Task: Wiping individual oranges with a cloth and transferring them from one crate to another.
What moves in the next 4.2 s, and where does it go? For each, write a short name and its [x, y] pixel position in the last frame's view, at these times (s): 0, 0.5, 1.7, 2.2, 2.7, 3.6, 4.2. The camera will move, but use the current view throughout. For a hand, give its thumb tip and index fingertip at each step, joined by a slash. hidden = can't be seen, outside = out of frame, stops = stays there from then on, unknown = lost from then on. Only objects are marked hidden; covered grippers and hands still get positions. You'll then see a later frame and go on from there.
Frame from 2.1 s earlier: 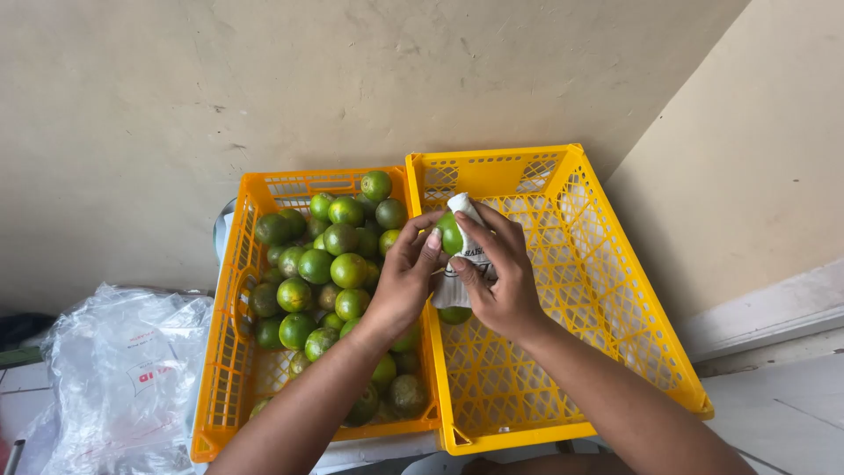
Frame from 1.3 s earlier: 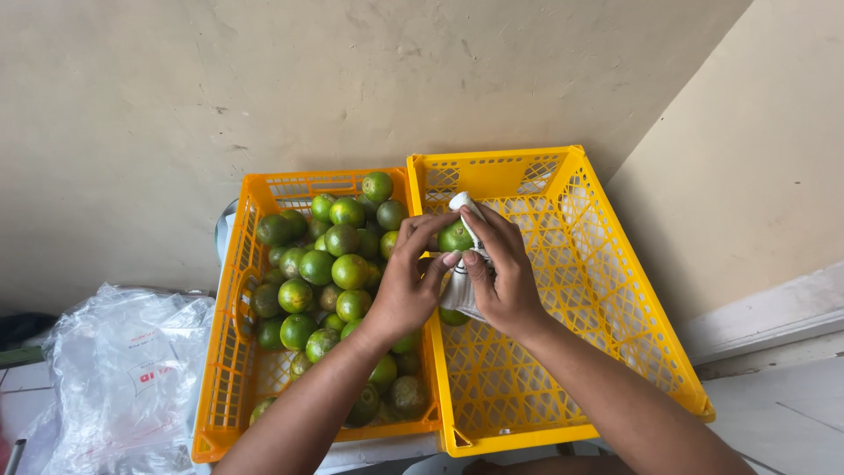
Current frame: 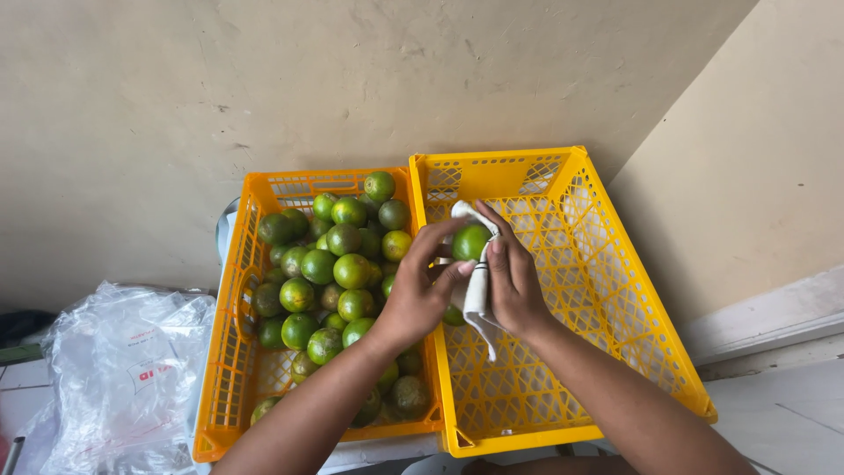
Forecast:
white printed cloth: [479, 277] [461, 264] [461, 269] [465, 270] [469, 274] [466, 276] [474, 284]
green orange: [471, 243] [456, 242] [454, 234] [460, 232] [464, 236] [458, 240] [467, 243]
left hand: [465, 260]/[466, 217] [443, 246]/[450, 225] [436, 239]/[443, 216] [445, 248]/[453, 219] [459, 254]/[458, 213] [450, 245]/[449, 219] [464, 259]/[469, 219]
right hand: [501, 243]/[477, 203] [462, 257]/[459, 203] [461, 258]/[462, 204] [467, 254]/[470, 201] [480, 249]/[473, 202] [473, 249]/[464, 203] [499, 243]/[474, 204]

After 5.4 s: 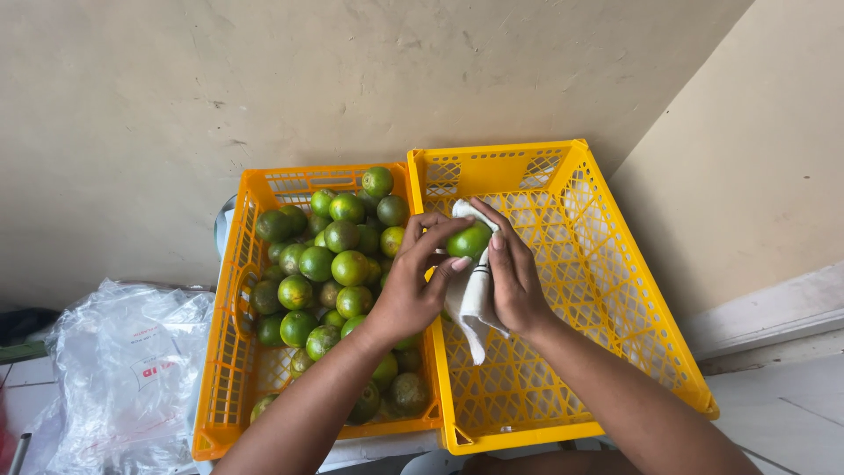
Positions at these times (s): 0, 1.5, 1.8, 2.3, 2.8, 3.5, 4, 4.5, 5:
white printed cloth: [472, 282] [462, 265] [465, 274] [458, 246] [499, 299] [493, 274] [474, 233] [462, 275] [469, 291]
green orange: [468, 240] [454, 231] [461, 238] [453, 244] [480, 257] [514, 363] stops
green orange with yellow patch: [408, 335] [408, 335] [408, 335] [408, 335] [408, 335] [408, 335] [408, 334] [412, 250] [429, 235]
left hand: [459, 255]/[469, 216] [433, 239]/[444, 214] [450, 244]/[448, 212] [434, 240]/[446, 227] [444, 237]/[458, 246] [398, 307]/[398, 302] [402, 353]/[402, 327] [416, 259]/[394, 240] [417, 223]/[419, 220]
right hand: [499, 239]/[473, 200] [462, 254]/[457, 205] [475, 248]/[464, 199] [455, 262]/[438, 218] [476, 268]/[468, 232] [502, 261]/[486, 236] [517, 226]/[485, 209] [492, 281]/[470, 270] [482, 290]/[453, 280]

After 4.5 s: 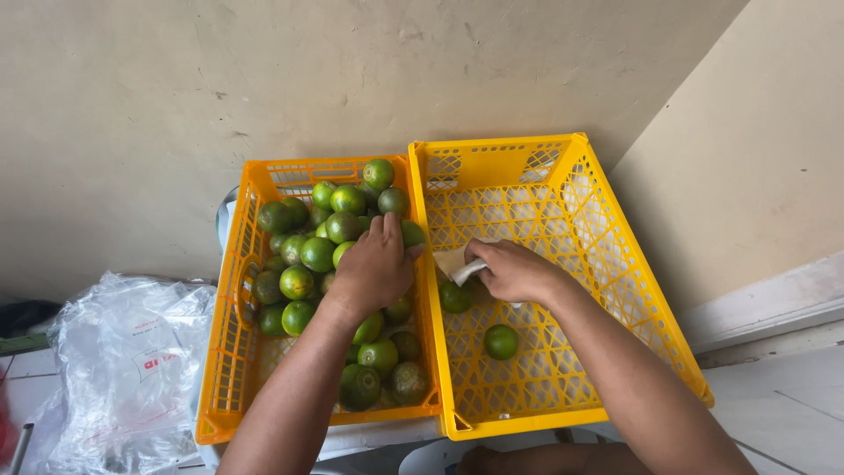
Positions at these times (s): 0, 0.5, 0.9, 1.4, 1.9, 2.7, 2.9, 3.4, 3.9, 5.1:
white printed cloth: [460, 265] [468, 281] [485, 247] [456, 244] [471, 256] [462, 247] [470, 256] [462, 239] [474, 270] [466, 252]
green orange with yellow patch: [409, 236] [425, 218] [438, 227] [432, 233] [449, 224] [442, 220] [447, 220] [436, 215] [453, 228] [450, 220]
left hand: [415, 249]/[393, 231] [415, 212]/[417, 210] [417, 210]/[440, 228] [433, 222]/[431, 213] [463, 252]/[450, 202] [450, 240]/[449, 199] [455, 240]/[443, 201] [435, 230]/[435, 199] [461, 253]/[468, 210] [449, 241]/[449, 201]
right hand: [490, 271]/[469, 261] [480, 280]/[452, 270] [496, 222]/[492, 206] [469, 242]/[451, 199] [495, 223]/[470, 189] [470, 233]/[459, 200] [480, 229]/[466, 198] [461, 238]/[458, 200] [498, 227]/[472, 203] [476, 231]/[464, 199]

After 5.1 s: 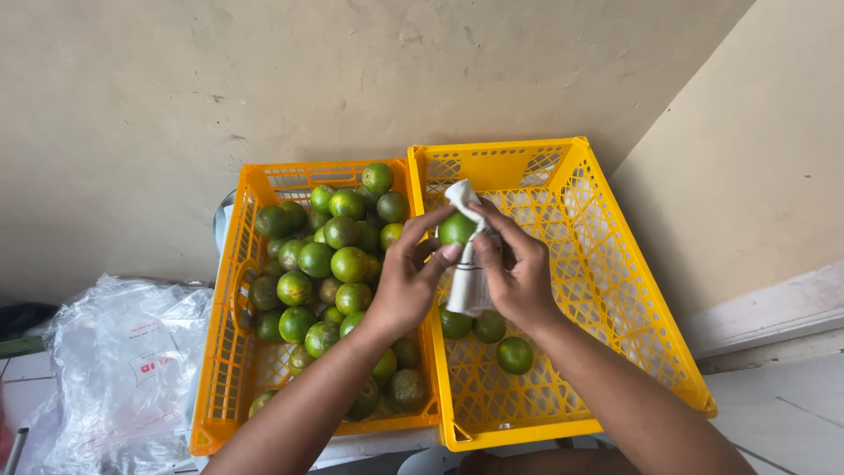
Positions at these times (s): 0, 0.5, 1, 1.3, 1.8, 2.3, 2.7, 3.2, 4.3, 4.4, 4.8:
white printed cloth: [468, 259] [477, 274] [470, 264] [473, 275] [471, 273] [467, 241] [460, 248] [466, 243] [470, 262] [468, 242] [465, 256]
left hand: [451, 246]/[451, 206] [463, 251]/[467, 209] [450, 237]/[439, 208] [457, 249]/[466, 215] [449, 238]/[443, 203] [438, 232]/[442, 209] [434, 234]/[443, 214] [456, 250]/[443, 205] [450, 242]/[436, 210] [437, 233]/[439, 210] [439, 232]/[443, 210]
right hand: [479, 238]/[467, 205] [503, 230]/[478, 212] [478, 238]/[471, 204] [495, 230]/[474, 211] [479, 240]/[470, 205] [463, 255]/[457, 222] [467, 251]/[453, 210] [471, 248]/[463, 210] [477, 242]/[470, 208] [465, 250]/[460, 217] [470, 244]/[461, 209]

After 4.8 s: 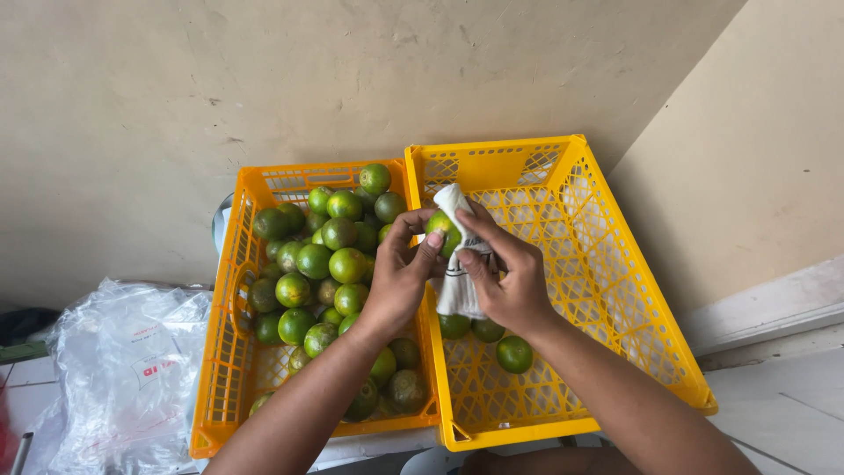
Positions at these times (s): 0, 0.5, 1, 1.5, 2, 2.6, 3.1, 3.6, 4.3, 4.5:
white printed cloth: [460, 256] [457, 244] [462, 260] [473, 283] [467, 279] [459, 248] [464, 265] [470, 278] [453, 255] [463, 276]
green orange with yellow patch: [443, 232] [440, 231] [451, 235] [459, 241] [456, 237] [441, 236] [454, 235] [461, 241] [444, 239] [455, 239]
left hand: [434, 232]/[439, 210] [433, 232]/[432, 208] [447, 242]/[447, 215] [467, 261]/[463, 222] [457, 248]/[450, 210] [426, 235]/[434, 210] [450, 248]/[449, 208] [459, 256]/[462, 216] [422, 229]/[430, 215] [453, 250]/[446, 208]
right hand: [465, 245]/[455, 209] [456, 253]/[447, 223] [470, 244]/[461, 214] [495, 233]/[468, 215] [486, 236]/[465, 212] [454, 255]/[449, 222] [472, 244]/[464, 212] [494, 233]/[468, 208] [450, 255]/[442, 220] [479, 238]/[463, 211]

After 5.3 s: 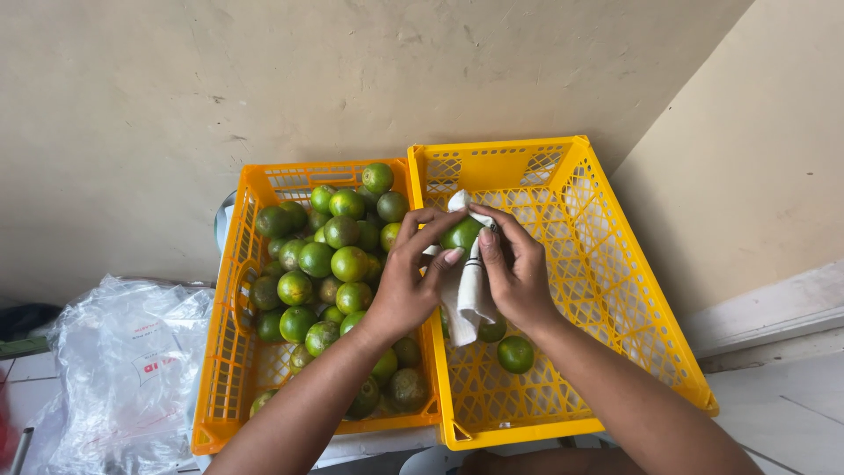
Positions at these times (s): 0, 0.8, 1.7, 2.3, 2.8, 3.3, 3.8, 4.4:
white printed cloth: [470, 274] [464, 258] [470, 266] [467, 261] [471, 247] [467, 255] [476, 274] [468, 256]
left hand: [452, 245]/[461, 210] [450, 243]/[453, 213] [452, 244]/[457, 211] [449, 241]/[445, 204] [442, 243]/[447, 205] [452, 247]/[451, 209] [463, 258]/[467, 218] [449, 238]/[448, 216]
right hand: [484, 236]/[470, 210] [467, 242]/[467, 205] [480, 235]/[470, 207] [475, 239]/[473, 202] [468, 247]/[470, 208] [475, 238]/[466, 204] [484, 236]/[465, 210] [476, 239]/[465, 207]

